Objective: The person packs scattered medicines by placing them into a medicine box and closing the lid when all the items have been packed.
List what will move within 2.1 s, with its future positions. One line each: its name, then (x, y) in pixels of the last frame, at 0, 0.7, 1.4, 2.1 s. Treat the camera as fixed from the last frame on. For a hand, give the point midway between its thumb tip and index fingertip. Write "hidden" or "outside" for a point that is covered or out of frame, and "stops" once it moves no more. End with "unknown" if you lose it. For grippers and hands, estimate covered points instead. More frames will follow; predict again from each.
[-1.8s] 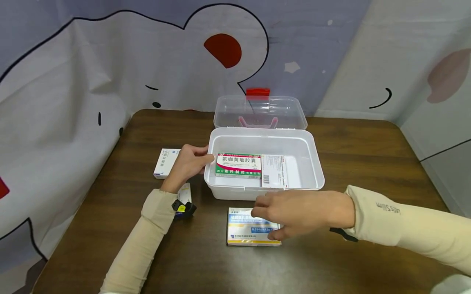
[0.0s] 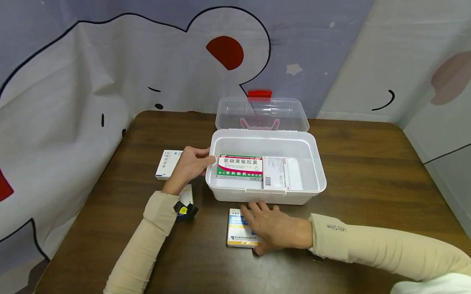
large white medicine carton with blue and yellow stripes: (254, 228) (259, 227) (270, 216) hidden
right hand: (247, 227) (252, 227) (264, 218) unknown

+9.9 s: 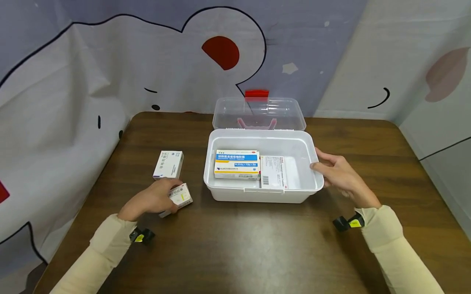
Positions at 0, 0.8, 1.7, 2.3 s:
small white medicine carton with blue end: (174, 200) (169, 198) (163, 157) hidden
left hand: (180, 195) (176, 194) (174, 157) unknown

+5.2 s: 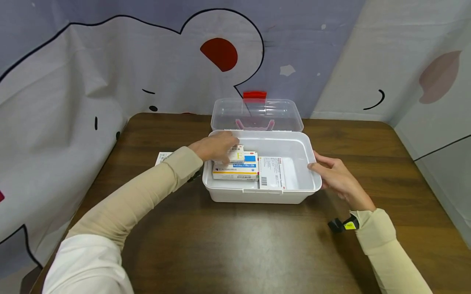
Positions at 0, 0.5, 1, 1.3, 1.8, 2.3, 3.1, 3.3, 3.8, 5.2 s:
white medicine carton with small blue logo: (165, 159) (165, 159) (165, 159) (165, 159) (166, 166) (166, 167) (161, 165) (161, 164) (158, 162) (155, 137)
left hand: (232, 156) (233, 155) (208, 142) (186, 145) (166, 154) (171, 160) (164, 161) (163, 160) (161, 158) (159, 135)

